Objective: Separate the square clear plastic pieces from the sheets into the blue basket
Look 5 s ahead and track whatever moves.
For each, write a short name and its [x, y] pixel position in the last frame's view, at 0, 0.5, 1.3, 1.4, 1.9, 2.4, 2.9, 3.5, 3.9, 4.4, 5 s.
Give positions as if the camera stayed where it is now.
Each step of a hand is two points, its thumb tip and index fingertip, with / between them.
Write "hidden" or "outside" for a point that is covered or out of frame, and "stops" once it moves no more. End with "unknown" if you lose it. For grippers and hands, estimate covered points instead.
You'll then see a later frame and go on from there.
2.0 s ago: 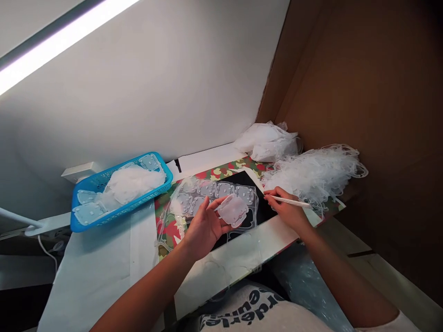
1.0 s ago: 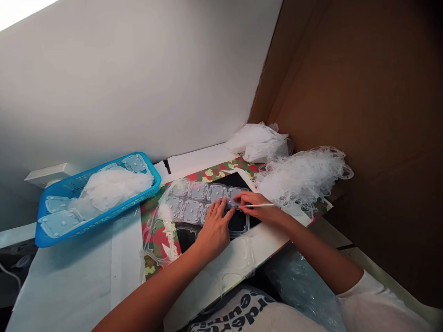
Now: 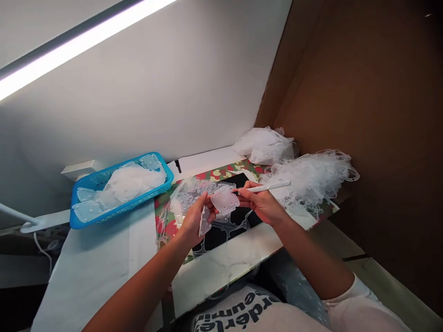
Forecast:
white craft knife: [267, 187] [255, 192] [252, 196] [253, 193] [242, 193] [238, 206] [242, 200] [249, 192] [266, 201] [257, 206] [247, 219]
clear plastic molded sheet: [201, 205] [201, 205] [201, 205] [201, 205] [201, 205] [201, 205] [206, 205] [193, 213] [193, 213] [193, 213] [201, 209]
square clear plastic piece: [205, 221] [190, 233] [193, 236] [197, 240] hidden hidden hidden [187, 252] [180, 257] [183, 256] hidden
square clear plastic piece: [224, 200] [215, 211] [212, 216] [207, 219] hidden hidden hidden [197, 240] [192, 246] [192, 245] hidden
square clear plastic piece: [224, 190] [224, 190] [224, 190] [224, 190] [224, 190] [224, 190] [218, 198] [210, 209] [205, 213] [199, 227] [206, 240]
left hand: [208, 192]/[219, 201] [199, 204]/[208, 213] [204, 208]/[208, 213] [207, 208]/[208, 216] [220, 215]/[221, 202] [219, 217]/[220, 204] [222, 212]/[222, 204] [207, 214]/[211, 213] [197, 212]/[202, 218] [195, 213]/[198, 223] [210, 218]/[205, 228]
right hand: [241, 191]/[247, 195] [230, 197]/[237, 202] [227, 203]/[233, 207] [228, 197]/[232, 201] [225, 199]/[230, 202] [229, 194]/[227, 196] unknown

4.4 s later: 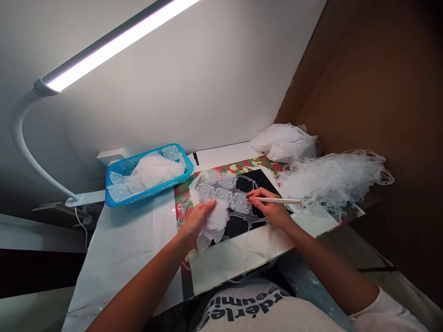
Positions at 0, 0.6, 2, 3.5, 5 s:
white craft knife: [277, 200] [265, 212] [265, 213] [315, 177] [276, 200]
square clear plastic piece: [204, 240] hidden hidden hidden [198, 263]
square clear plastic piece: [213, 231] hidden hidden hidden [204, 251]
square clear plastic piece: [217, 216] [226, 227] hidden hidden [206, 247]
square clear plastic piece: [241, 203] [241, 203] [241, 203] [265, 180] [233, 220]
left hand: [216, 201]/[218, 211] [231, 207]/[224, 216] [225, 223]/[227, 219] [237, 224]/[239, 209] [224, 219]/[229, 222]
right hand: [251, 198]/[253, 203] [244, 212]/[248, 217] [244, 213]/[249, 216] [285, 173]/[291, 179] [251, 205]/[257, 210]

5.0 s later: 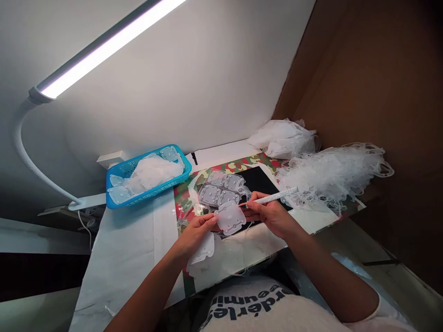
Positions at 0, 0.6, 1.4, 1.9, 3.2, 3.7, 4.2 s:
white craft knife: [273, 196] [276, 197] [274, 176] [257, 188] [280, 164] [274, 177] [275, 180]
clear plastic molded sheet: [223, 195] [228, 201] [236, 196] [232, 199] stops
square clear plastic piece: [233, 183] [233, 183] [233, 183] [233, 183] [237, 170] [230, 191] [229, 198]
left hand: [222, 217]/[228, 220] [161, 166]/[162, 178] [235, 212]/[240, 196] [234, 210]/[236, 195] [223, 178]/[228, 173] [208, 181]/[229, 182] [209, 184]/[230, 185]
right hand: [248, 203]/[255, 208] [257, 192]/[259, 196] [261, 175]/[263, 179] [239, 191]/[242, 194] [256, 167]/[263, 172] [248, 181]/[255, 186] [249, 186]/[255, 191]

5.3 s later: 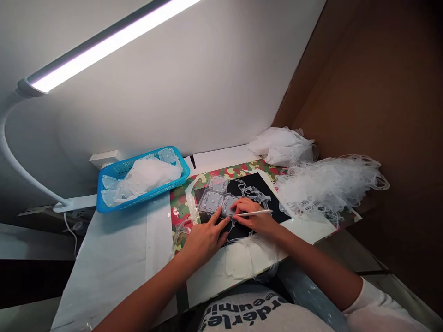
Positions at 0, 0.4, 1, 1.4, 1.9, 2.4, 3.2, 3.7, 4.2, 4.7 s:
white craft knife: [252, 213] [252, 227] [256, 217] [247, 226] [285, 184] [296, 191] [282, 201] [282, 200] [281, 202] [279, 223]
square clear plastic piece: [230, 205] [230, 205] [230, 205] [230, 205] [248, 188] [260, 199] [240, 219] [238, 216] [235, 216] [215, 227]
left hand: [225, 232]/[229, 218] [225, 237]/[229, 218] [222, 233]/[226, 216] [221, 234]/[224, 218] [218, 231]/[220, 219] [226, 209]/[229, 206] [225, 212]/[233, 214] [224, 211]/[233, 215] [224, 212]/[234, 219] [215, 208]/[215, 223]
right hand: [234, 216]/[239, 220] [236, 214]/[232, 215] [236, 216]/[237, 219] [234, 209]/[230, 210] [262, 181]/[264, 186] [273, 189]/[279, 194] [256, 204]/[261, 208] [255, 203]/[261, 208] [253, 204]/[258, 210] [254, 215]/[254, 217]

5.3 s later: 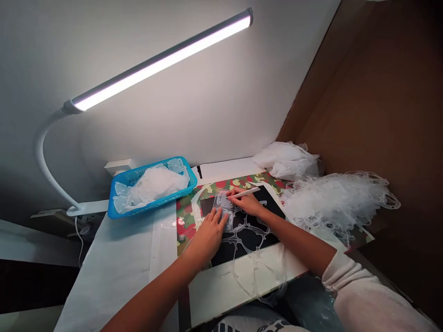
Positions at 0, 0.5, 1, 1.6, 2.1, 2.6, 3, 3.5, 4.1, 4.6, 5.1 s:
white craft knife: [244, 193] [247, 201] [248, 205] [250, 203] [255, 193] [245, 205] [250, 209] [296, 175] [293, 242] [241, 246] [239, 247]
square clear plastic piece: [224, 200] [224, 200] [224, 200] [224, 200] [224, 200] [224, 200] [224, 200] [267, 171] [223, 224] [220, 224] [216, 225]
left hand: [217, 228]/[228, 215] [218, 225]/[226, 212] [219, 226]/[226, 212] [223, 228]/[227, 213] [224, 228]/[228, 213] [224, 227]/[227, 212] [223, 228]/[227, 213] [214, 226]/[226, 215] [213, 214]/[215, 241] [221, 224]/[219, 239] [219, 224]/[215, 241]
right hand: [228, 197]/[232, 201] [230, 204]/[234, 207] [231, 201]/[231, 205] [231, 200]/[227, 202] [235, 193]/[237, 197] [227, 207]/[230, 209] [229, 209]/[232, 212] [270, 167]/[277, 175] [254, 221]/[249, 220] [219, 226]/[223, 222] [224, 221]/[222, 212]

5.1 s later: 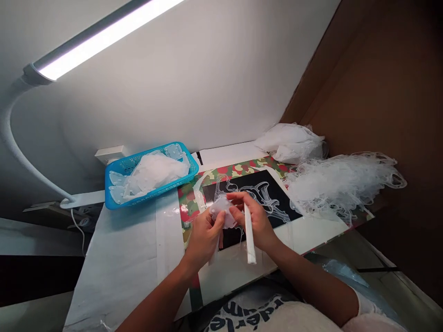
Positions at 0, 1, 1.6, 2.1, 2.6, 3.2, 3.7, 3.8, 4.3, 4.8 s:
white craft knife: [248, 232] [248, 233] [255, 237] [258, 240] [261, 242] [283, 211] [248, 207] [248, 209] [249, 232] [290, 177]
clear plastic molded sheet: [251, 201] [251, 201] [251, 201] [251, 201] [251, 201] [251, 201] [251, 201] [251, 201] [251, 201] [257, 216]
square clear plastic piece: [227, 203] [227, 203] [227, 203] [227, 203] [227, 203] [227, 203] [227, 203] [227, 203] [227, 203] [248, 180]
left hand: [225, 211]/[222, 227] [231, 217]/[228, 231] [233, 215]/[233, 230] [233, 217]/[234, 231] [230, 217]/[229, 229] [172, 169]/[164, 163] [223, 234]/[225, 218] [222, 233]/[225, 219] [220, 231]/[226, 219] [223, 226]/[227, 217]
right hand: [232, 207]/[228, 198] [229, 207]/[232, 218] [231, 212]/[234, 223] [234, 216]/[237, 225] [236, 220]/[237, 227] [255, 193]/[243, 198] [231, 214]/[234, 215] [231, 215]/[234, 217] [230, 220]/[229, 222] [263, 171]/[269, 178]

